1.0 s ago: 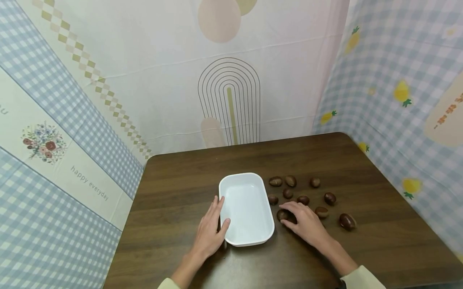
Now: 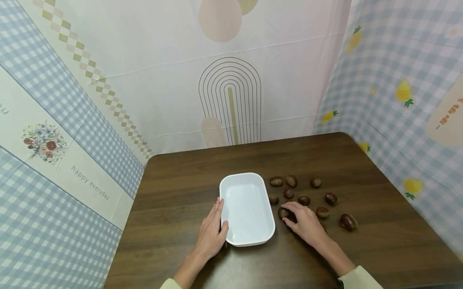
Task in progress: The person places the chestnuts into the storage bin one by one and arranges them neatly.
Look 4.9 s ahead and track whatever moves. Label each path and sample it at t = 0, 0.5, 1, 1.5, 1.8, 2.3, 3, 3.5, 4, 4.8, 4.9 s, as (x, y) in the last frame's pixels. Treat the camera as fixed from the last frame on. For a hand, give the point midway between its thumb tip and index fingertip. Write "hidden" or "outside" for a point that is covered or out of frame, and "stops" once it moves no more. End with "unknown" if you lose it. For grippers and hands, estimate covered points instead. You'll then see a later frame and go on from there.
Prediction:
round brown chestnut: (284, 213) (283, 200) (270, 197) (255, 203) (247, 210) (239, 220) (235, 231) stops
right hand: (284, 213) (282, 199) (270, 198) (255, 205) (247, 211) (240, 221) (236, 231) (236, 226) (259, 187) (273, 195) (273, 196)

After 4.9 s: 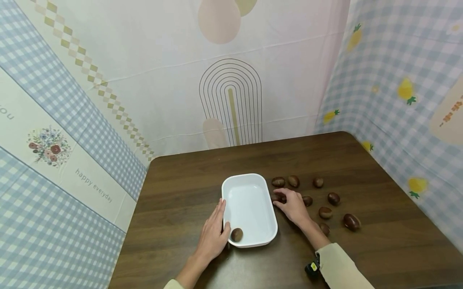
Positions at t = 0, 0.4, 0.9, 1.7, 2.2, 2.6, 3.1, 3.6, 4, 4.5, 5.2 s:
small brown chestnut: (276, 199) (276, 198) (278, 194) (272, 183) (261, 184) (250, 190) (239, 201) (235, 210) (234, 217) (234, 221) (234, 224)
right hand: (275, 196) (276, 198) (277, 194) (272, 182) (261, 185) (250, 190) (240, 200) (236, 210) (235, 216) (235, 221) (234, 223)

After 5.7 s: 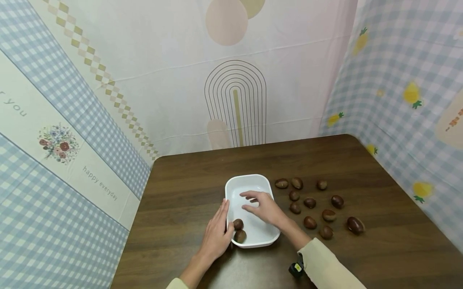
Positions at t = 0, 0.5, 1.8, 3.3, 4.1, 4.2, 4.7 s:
small dark brown chestnut: (310, 203) (310, 203) (310, 201) (306, 191) (288, 183) (285, 183) (273, 183)
right hand: (243, 200) (272, 182) (307, 196) (304, 189) (287, 182) (284, 182) (271, 182)

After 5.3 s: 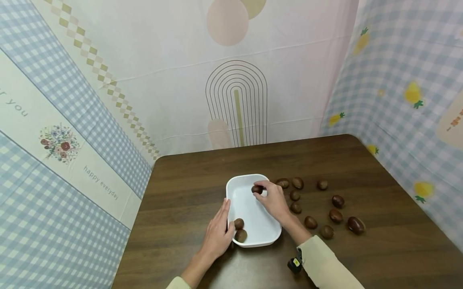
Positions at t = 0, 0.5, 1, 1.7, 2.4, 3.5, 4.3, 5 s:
small dark brown chestnut: (257, 189) (247, 195) (240, 204) (237, 211) stops
right hand: (256, 189) (245, 195) (239, 203) (236, 211) (238, 204) (282, 176) (283, 181) (283, 185)

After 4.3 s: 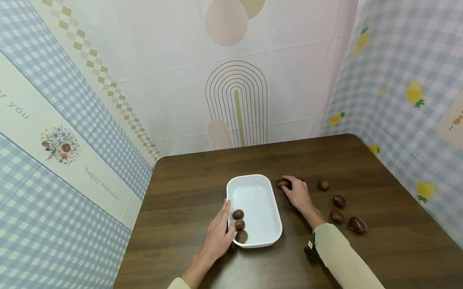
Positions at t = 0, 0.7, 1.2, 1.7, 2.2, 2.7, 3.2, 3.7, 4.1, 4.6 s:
oblong brown chestnut: (282, 184) (281, 187) (283, 189) (286, 186) (276, 176) (259, 179) (245, 186) (241, 196) (238, 203) (238, 205)
right hand: (284, 181) (284, 185) (284, 188) (288, 184) (278, 175) (260, 178) (247, 185) (242, 195) (239, 201) (240, 202)

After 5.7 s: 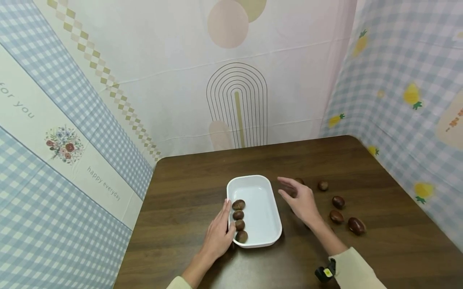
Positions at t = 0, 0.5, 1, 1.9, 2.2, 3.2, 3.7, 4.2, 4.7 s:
reddish-brown chestnut: (311, 223) (311, 223) (311, 222) (311, 221) (310, 209) (276, 178) (257, 176) (249, 181) (246, 186)
left hand: (233, 211) (234, 210) (236, 206) (239, 203) stops
right hand: (280, 185) (311, 203) (311, 218) (310, 219) (309, 208) (275, 178) (256, 175) (249, 181) (246, 185)

